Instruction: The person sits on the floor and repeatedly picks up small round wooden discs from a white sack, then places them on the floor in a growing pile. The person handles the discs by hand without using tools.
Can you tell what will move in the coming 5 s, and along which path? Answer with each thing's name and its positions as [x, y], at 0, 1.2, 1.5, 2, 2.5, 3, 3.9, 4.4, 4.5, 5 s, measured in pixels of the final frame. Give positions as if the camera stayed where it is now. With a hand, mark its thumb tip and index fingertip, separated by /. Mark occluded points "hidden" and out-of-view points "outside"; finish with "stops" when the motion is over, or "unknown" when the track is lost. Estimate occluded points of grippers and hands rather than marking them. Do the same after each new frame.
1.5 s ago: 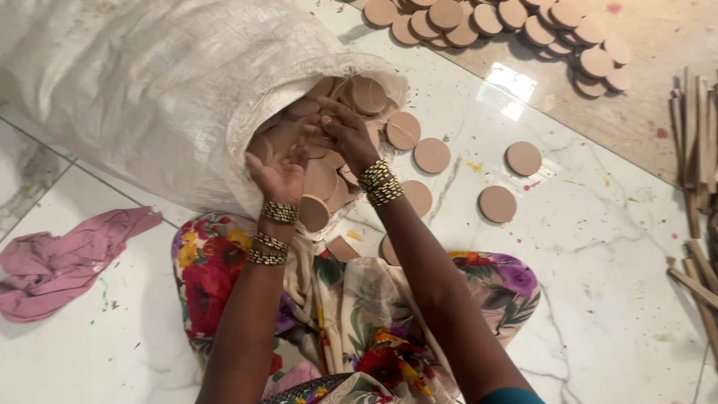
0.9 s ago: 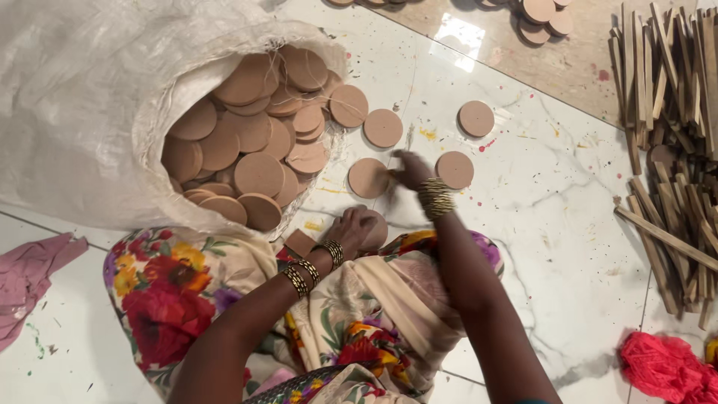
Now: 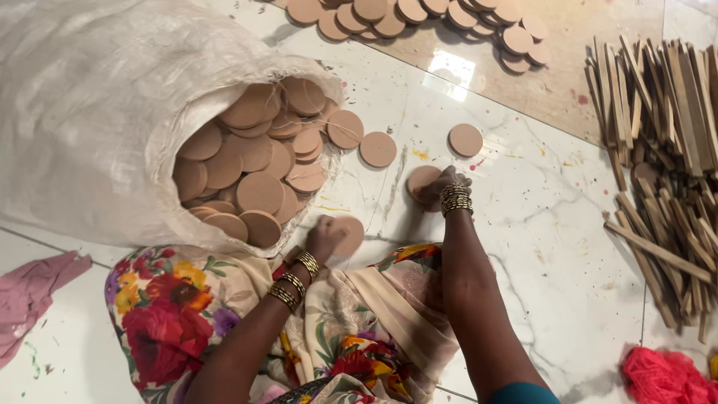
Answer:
round wooden disc: [344, 129] [344, 129] [344, 129] [344, 129] [344, 129] [344, 129] [341, 141] [363, 186] [349, 201] [339, 205]
round wooden disc: [377, 149] [377, 149] [377, 149] [376, 149] [379, 164] [428, 138] [337, 184] [332, 193] [343, 197] [333, 204]
round wooden disc: [466, 140] [466, 140] [466, 140] [466, 140] [466, 140] [430, 142] [345, 187] [343, 204] [345, 206] [336, 211]
round wooden disc: [346, 235] [244, 167] stops
left hand: [351, 226]/[336, 216] [315, 194]/[318, 191] [326, 206]/[324, 201] [347, 240]/[346, 225] [347, 223]/[340, 215] [370, 182]/[361, 176] [349, 191]/[333, 182] [336, 186]/[339, 190] [329, 187]/[340, 197] [322, 189]/[323, 191]
right hand: [413, 189]/[441, 179] [328, 275]/[326, 271] [342, 261]/[344, 260] [368, 156]/[386, 123] [377, 159]/[393, 147] [424, 136]/[434, 132] [345, 121]/[349, 105] [379, 174]/[379, 168] [356, 189]/[359, 180] [344, 195]/[340, 194]

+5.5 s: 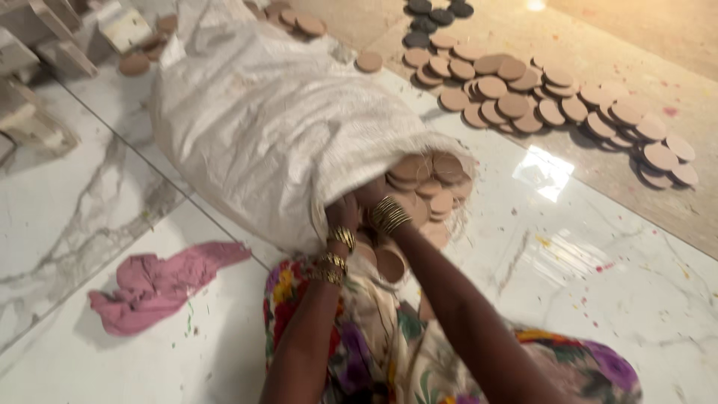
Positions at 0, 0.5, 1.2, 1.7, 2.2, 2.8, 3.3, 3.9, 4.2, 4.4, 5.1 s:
round wooden disc: hidden hidden [375, 274] [397, 281] [424, 295] stops
round wooden disc: hidden hidden hidden [431, 270] [408, 258] [434, 254] [446, 214] hidden hidden hidden hidden
round wooden disc: hidden hidden hidden hidden hidden hidden hidden hidden hidden [419, 293] [405, 300]
left hand: [353, 177]/[340, 173] [392, 207]/[372, 190] [440, 252]/[447, 231] [406, 270]/[381, 222] [420, 252]/[390, 222] [419, 219]/[412, 223] [418, 206]/[403, 194] [381, 171]/[368, 164] [416, 231]/[413, 202] [413, 278]/[412, 231] [410, 261]/[401, 228]
right hand: [346, 174]/[346, 163] [384, 198]/[377, 185] [428, 292]/[439, 250] [430, 266]/[435, 256] [423, 250]/[416, 240] [439, 247]/[441, 235] [454, 209]/[451, 204] [381, 152]/[381, 144] [434, 252]/[436, 234] [422, 305]/[429, 270] [400, 303]/[411, 286]

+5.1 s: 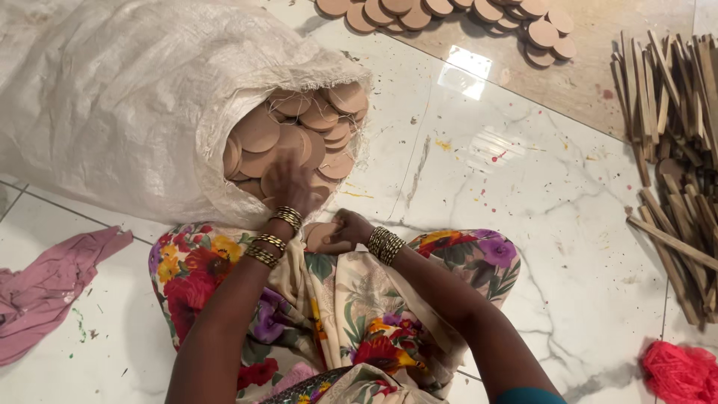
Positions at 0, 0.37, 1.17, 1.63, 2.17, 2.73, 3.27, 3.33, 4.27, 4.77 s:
white woven sack: [163, 112] [163, 112] [163, 112] [135, 97] [140, 107] [209, 103] stops
round wooden disc: [323, 239] [323, 239] [323, 239] [323, 239] [323, 239] [337, 239] [378, 132] [369, 121] hidden hidden
round wooden disc: [325, 236] [337, 226] [347, 196] [336, 165] hidden hidden hidden hidden hidden hidden
left hand: [321, 197]/[302, 164] [313, 194]/[296, 181] [350, 179]/[329, 160] [214, 72]/[226, 67] [275, 110]/[277, 132] [346, 249]/[340, 231] [374, 149]/[357, 127] [371, 129]/[358, 118] [317, 127]/[306, 106] [269, 70]/[250, 41]
right hand: [320, 240]/[328, 220] [328, 219]/[329, 200] [354, 186]/[355, 169] [345, 160]/[342, 149] [281, 161]/[276, 154] [340, 250]/[349, 240] [399, 117]/[395, 112] [392, 109]/[390, 103] [307, 101]/[325, 83] [254, 55]/[271, 34]

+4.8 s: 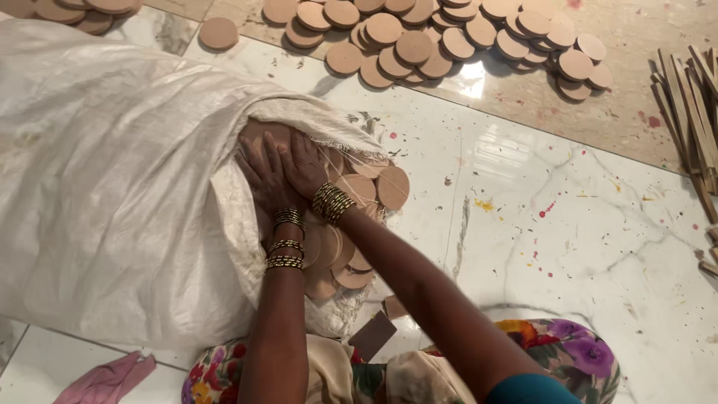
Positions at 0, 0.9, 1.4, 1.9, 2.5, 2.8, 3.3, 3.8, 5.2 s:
round wooden disc: hidden [378, 69] [378, 69] [396, 84] [418, 104] [413, 117] [403, 161] [403, 161] hidden
round wooden disc: hidden hidden hidden hidden hidden hidden hidden [519, 123] [533, 142]
left hand: [285, 148]/[262, 123] [394, 105]/[367, 73] [388, 96]/[362, 70] [402, 118]/[386, 92] [406, 125]/[396, 83] [406, 125]/[395, 81] [405, 128]/[398, 92] [377, 84]/[335, 67] [449, 238]/[438, 197]
right hand: [270, 141]/[285, 112] [411, 112]/[414, 105] [381, 49]/[392, 23] [408, 92]/[413, 78] [448, 18]/[466, 5] [445, 71]/[440, 54] [504, 60]/[519, 47] [362, 60]/[368, 37] [533, 141]/[557, 129]

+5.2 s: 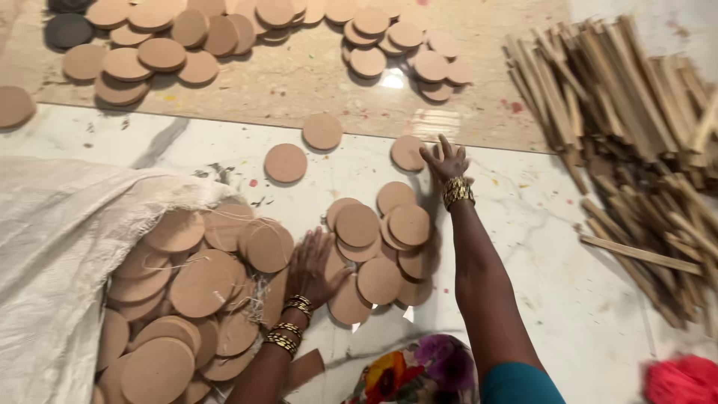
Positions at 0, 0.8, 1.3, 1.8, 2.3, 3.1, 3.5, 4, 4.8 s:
round wooden disc: [409, 153] [363, 182] stops
round wooden disc: [322, 131] [307, 212] [341, 220] stops
round wooden disc: [350, 301] [350, 301] [350, 301] [350, 301] [352, 304] [342, 258] [337, 260] [334, 243] [321, 255]
left hand: [349, 271]/[328, 231] [345, 255]/[305, 226] [341, 263]/[314, 224] [309, 340]/[278, 311] [316, 366]/[289, 330] [315, 341]/[298, 318] [291, 311]/[283, 311] [284, 300]/[255, 295] [151, 316]/[172, 298]
right hand: [412, 149]/[434, 131] [247, 165]/[269, 131] [316, 238]/[317, 204] [334, 283]/[345, 254] [340, 351]/[334, 317] [326, 294]/[339, 263] [326, 274]/[336, 257] [315, 275]/[332, 238] [314, 280]/[308, 263]

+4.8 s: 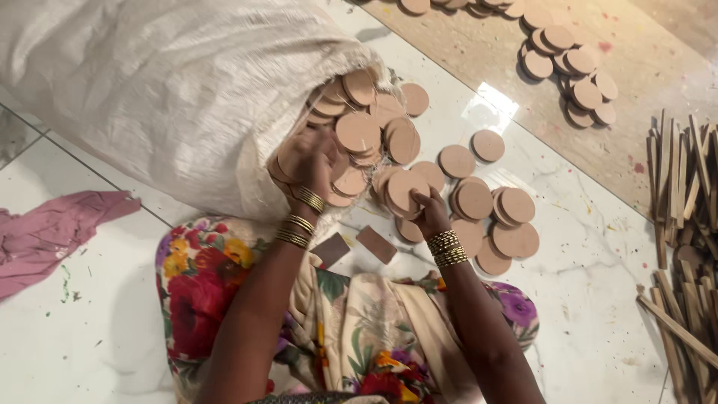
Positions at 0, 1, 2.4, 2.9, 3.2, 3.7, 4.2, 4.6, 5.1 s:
round wooden disc: hidden [458, 239] [433, 193] [420, 197] [415, 175] hidden hidden hidden hidden
round wooden disc: [411, 226] [411, 226] [395, 233] [384, 223] [381, 188] hidden hidden hidden hidden
round wooden disc: hidden hidden hidden hidden [464, 228] [464, 228] [464, 228] [464, 228] [461, 213]
left hand: [322, 125]/[330, 129] [410, 185]/[405, 173] [413, 238]/[391, 206] [379, 193]/[374, 190] [369, 179]/[359, 175] [305, 125]/[302, 128] [310, 126]/[305, 124] [342, 154]/[326, 129] [408, 193]/[393, 144]
right hand: [414, 188]/[413, 176] [448, 214]/[448, 209] [426, 194]/[437, 191] [420, 198]/[426, 183] [403, 202]/[410, 185] [346, 121]/[366, 108] [317, 112]/[315, 110] [433, 187]/[438, 169] [442, 206]/[466, 193]

